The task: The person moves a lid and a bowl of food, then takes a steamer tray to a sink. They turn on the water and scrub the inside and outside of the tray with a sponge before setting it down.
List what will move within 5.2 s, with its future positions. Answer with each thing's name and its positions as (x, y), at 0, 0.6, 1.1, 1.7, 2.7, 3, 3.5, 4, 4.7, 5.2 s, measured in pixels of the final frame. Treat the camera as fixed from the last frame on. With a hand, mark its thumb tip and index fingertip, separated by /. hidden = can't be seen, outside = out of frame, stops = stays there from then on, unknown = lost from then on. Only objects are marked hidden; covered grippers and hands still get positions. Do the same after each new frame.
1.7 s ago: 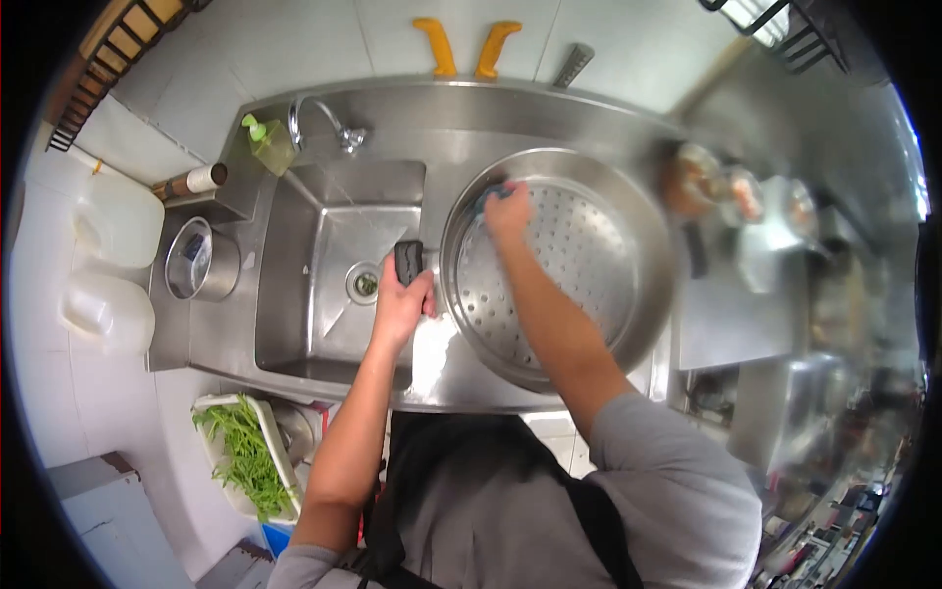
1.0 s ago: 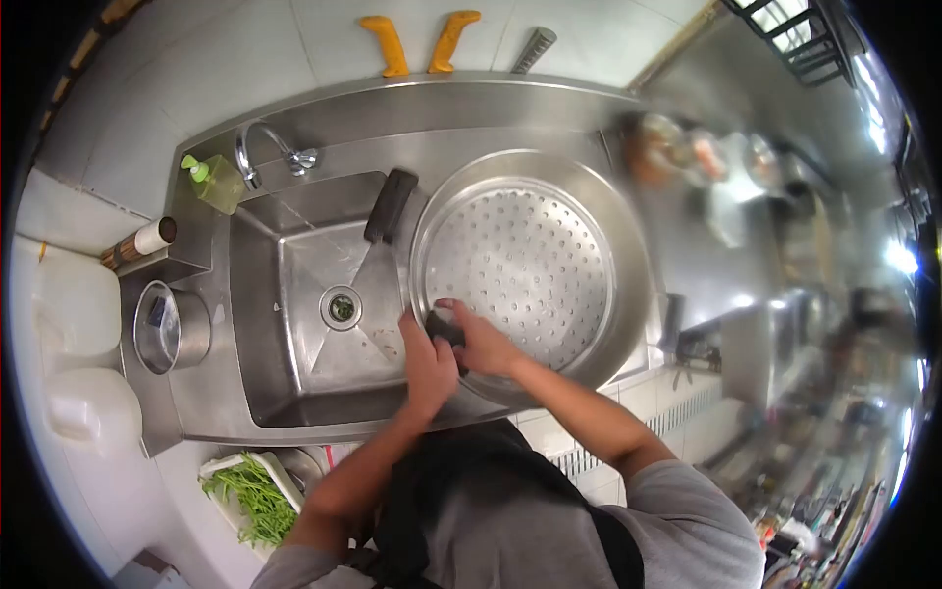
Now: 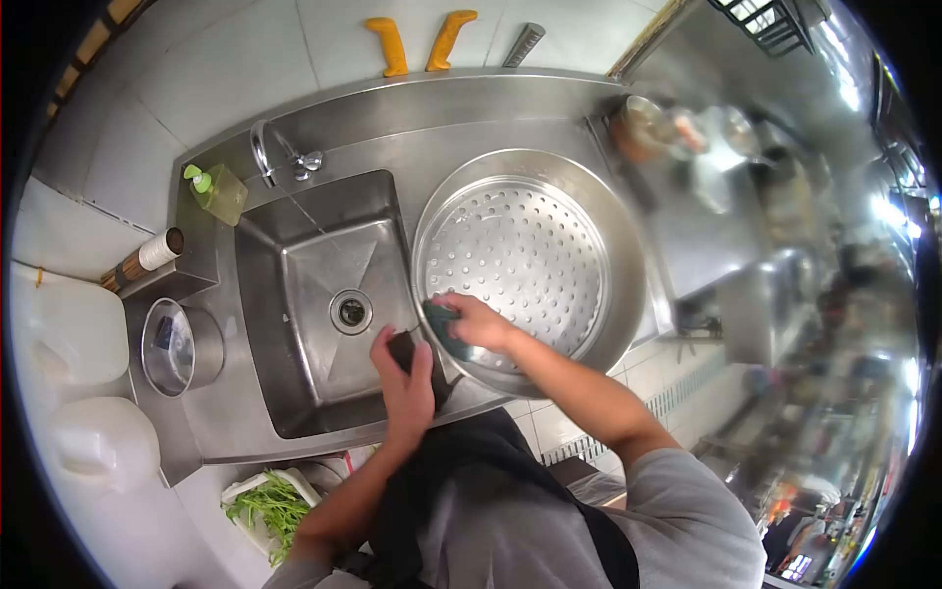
perforated steel steamer tray: (527, 272) (532, 278) (531, 277) (539, 267) (539, 267) (539, 267) (622, 240) (630, 246) (543, 241) (524, 206)
blue and green sponge: (445, 327) (606, 229) (530, 328) (154, 378) (215, 293) (524, 303) (533, 346) (559, 266) (476, 278) (425, 266)
left hand: (409, 335)/(383, 314) (402, 299)/(370, 288) (391, 295)/(371, 294) (290, 475)/(293, 462) (274, 415)/(273, 400) (392, 299)/(386, 294) (568, 199)/(542, 218) (564, 360)/(537, 354) (446, 368)/(475, 212) (406, 266)/(503, 214)
right hand: (454, 332)/(433, 303) (589, 251)/(588, 249) (547, 323)/(510, 313) (164, 373)/(142, 367) (211, 296)/(190, 263) (521, 300)/(505, 266) (540, 349)/(523, 319) (542, 272)/(541, 256) (479, 281)/(478, 273) (428, 258)/(433, 250)

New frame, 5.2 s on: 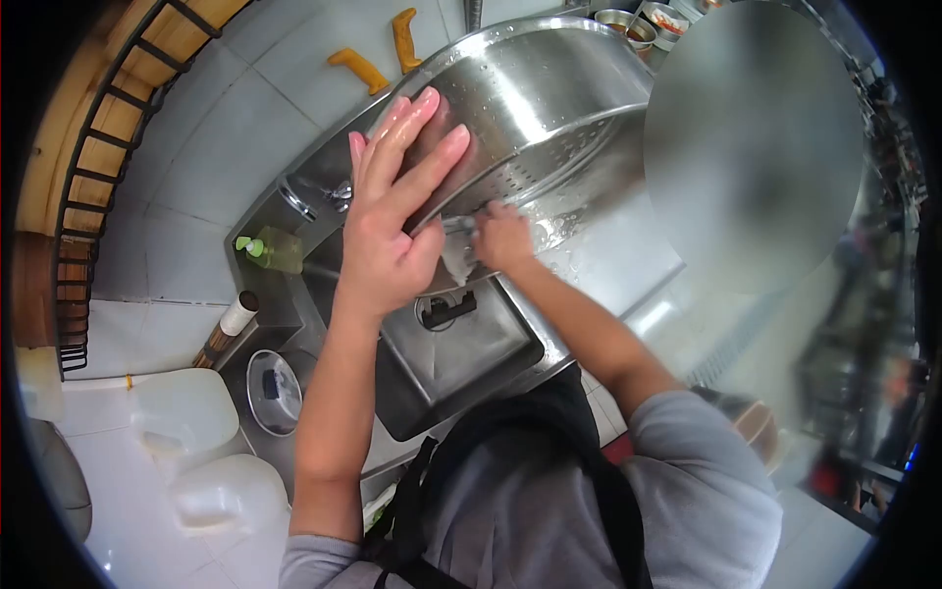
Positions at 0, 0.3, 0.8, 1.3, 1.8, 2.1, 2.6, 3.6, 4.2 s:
perforated steel steamer tray: (523, 140) (513, 132) (517, 142) (501, 149) (497, 141) (501, 131) (523, 117) (550, 148) (623, 104)
blue and green sponge: (477, 236) (467, 245) (446, 251) (439, 260) (443, 256) (494, 228) (500, 224) (543, 192) (657, 117)
left hand: (420, 215)/(467, 137) (421, 234)/(456, 159) (400, 228)/(417, 157) (377, 230)/(381, 157) (365, 216)/(365, 142) (383, 197)/(392, 117) (405, 157)/(424, 77) (694, 17)/(688, 6) outside
right hand: (476, 228)/(479, 219) (474, 233)/(477, 222) (446, 246)/(443, 232) (447, 248)/(443, 234) (457, 251)/(452, 238) (502, 227)/(499, 215) (507, 218)/(507, 207) (527, 215)/(524, 207) (644, 139)/(642, 132)

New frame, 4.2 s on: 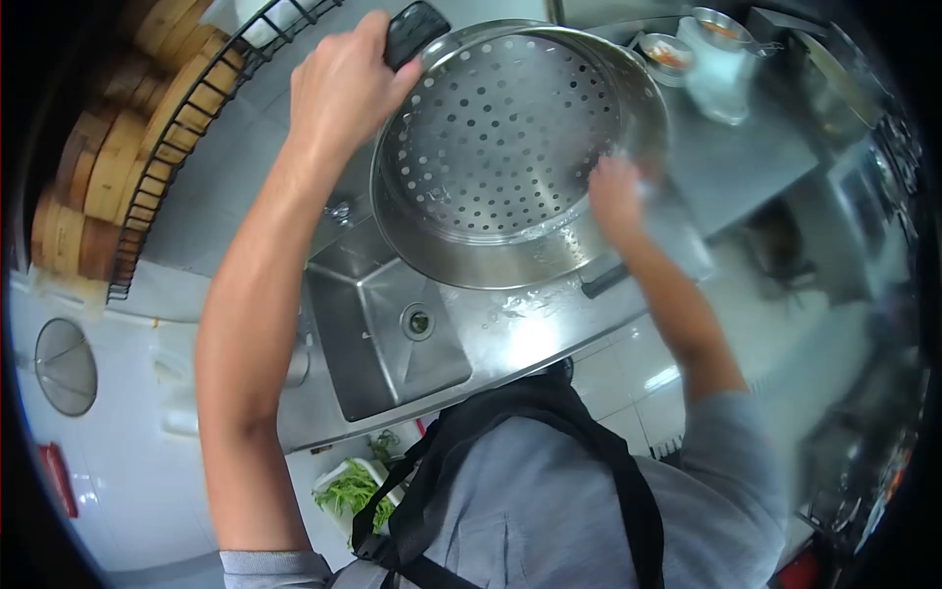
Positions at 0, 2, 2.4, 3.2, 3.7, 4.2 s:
perforated steel steamer tray: (515, 155) (452, 198) (479, 191) (440, 177) (487, 185) (433, 207)
blue and green sponge: (614, 162) hidden (603, 178) (445, 268) (486, 263) (502, 264)
left hand: (418, 53)/(382, 43) (354, 243)/(375, 187) (388, 183)/(420, 112) (339, 224)/(332, 184) (287, 130)/(256, 95) (340, 104)/(325, 61)
right hand: (595, 185)/(597, 177) (394, 271)/(395, 255) (584, 203)/(583, 190) (443, 259)/(452, 257) (465, 265)/(469, 260) (478, 270)/(482, 266)

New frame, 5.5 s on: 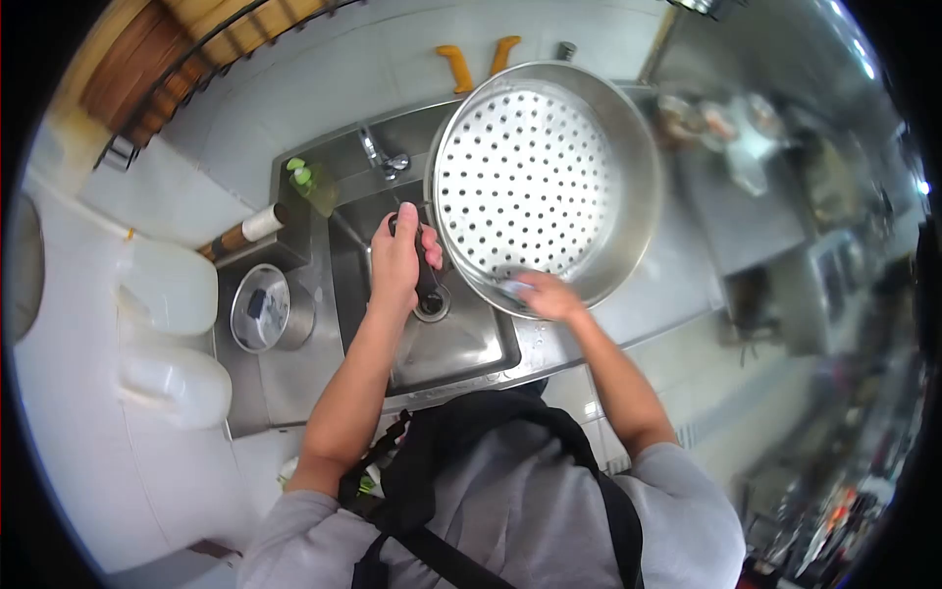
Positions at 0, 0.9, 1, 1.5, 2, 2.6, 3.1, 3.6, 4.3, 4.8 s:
perforated steel steamer tray: (542, 188) (473, 223) (484, 216) (499, 218) (528, 245) (494, 275) (494, 275) (494, 275) (603, 276) (756, 235)
blue and green sponge: (514, 287) (433, 204) (480, 156) (614, 302) (510, 333) (563, 258) (300, 314) (247, 306) hidden hidden
small dark scouring pad: (256, 303) (256, 303) (256, 303) (256, 303) (256, 303) (256, 303) (248, 314) (238, 329) (601, 283) (537, 253)
left hand: (411, 201)/(418, 223) (408, 271)/(434, 283) (412, 270)/(431, 284) (428, 270)/(437, 283) (439, 266)/(448, 278) (329, 278)/(326, 280) (263, 308)/(262, 307) (229, 345)/(224, 344) (437, 251)/(445, 267) (618, 127)/(596, 118)
right hand: (516, 285)/(515, 279) (439, 205)/(425, 187) (486, 160)/(480, 141) (611, 302)/(625, 296) (502, 342)/(505, 319) (582, 267)/(560, 242) (307, 318)/(287, 297) (260, 299)/(268, 284) (612, 301)/(609, 279) (551, 282)/(541, 247)

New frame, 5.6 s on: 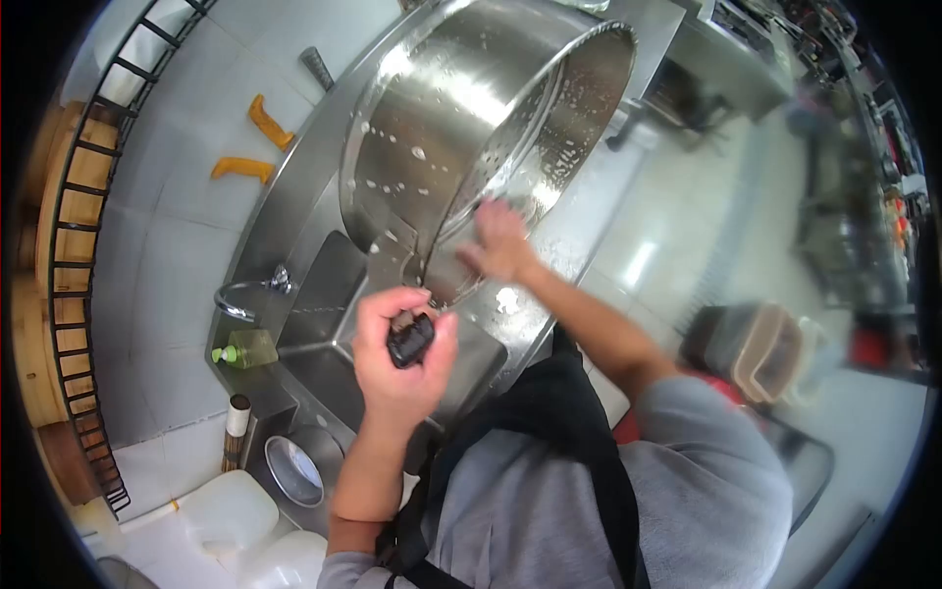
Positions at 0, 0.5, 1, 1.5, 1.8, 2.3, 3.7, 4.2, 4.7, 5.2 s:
perforated steel steamer tray: (478, 140) (646, 187) (569, 232) (617, 236) (786, 330) (568, 259) (399, 298) (429, 133) (404, 109) (376, 26)
small dark scouring pad: (487, 203) (481, 256) (483, 244) (527, 186) (497, 244) (517, 192) (498, 207) (496, 205) (527, 165) (505, 188)
left hand: (442, 312)/(415, 290) (457, 357)/(414, 318) (481, 360)/(439, 309) (462, 364)/(412, 319) (470, 343)/(432, 276) (487, 343)/(448, 281) (313, 274)/(289, 215) (379, 238)/(315, 204) (314, 167)/(309, 90) (282, 123)/(289, 55)
right hand: (467, 239)/(484, 202) (455, 297)/(463, 256) (471, 277)/(478, 241) (493, 231)/(512, 185) (478, 291)/(486, 243) (491, 233)/(509, 191) (487, 264)/(481, 221) (488, 237)/(485, 209) (504, 208)/(512, 171) (516, 250)/(500, 195)

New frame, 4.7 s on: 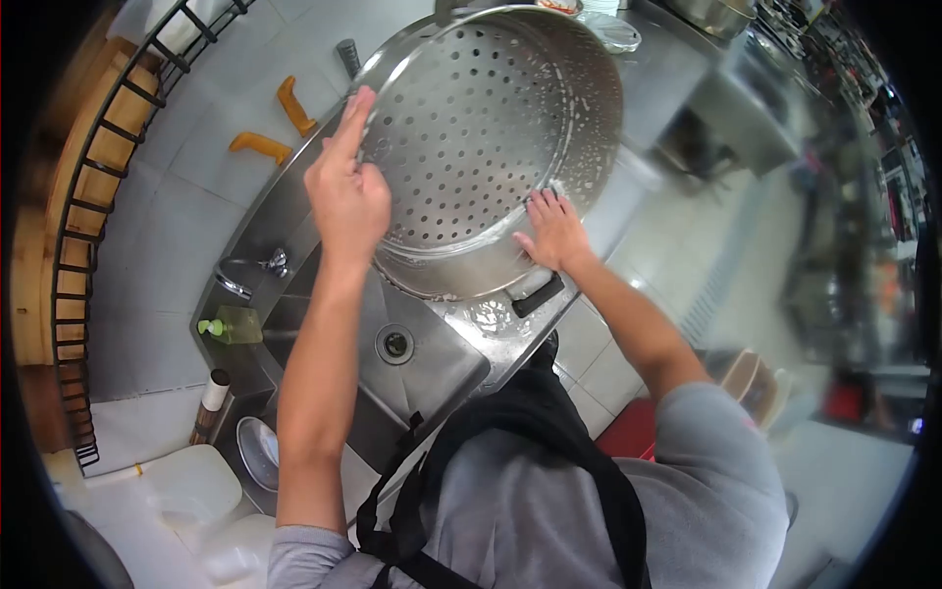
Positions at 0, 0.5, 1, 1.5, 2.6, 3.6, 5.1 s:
perforated steel steamer tray: (486, 153) (476, 114) (525, 101) (542, 88) (585, 89) (537, 81) (556, 87)
small dark scouring pad: (542, 197) (519, 216) hidden hidden (435, 213) (449, 213) hidden
left hand: (358, 167)/(372, 90) (336, 115)/(358, 47) (464, 45)/outside (475, 67)/(513, 4) (544, 74)/(590, 27) (485, 60)/outside (500, 53)/outside
right hand: (513, 234)/(527, 200) (518, 276)/(512, 221) (407, 295)/(392, 226) (431, 248)/(432, 216) (444, 249)/(437, 216) (447, 237)/(438, 212) (412, 223)/(421, 200)

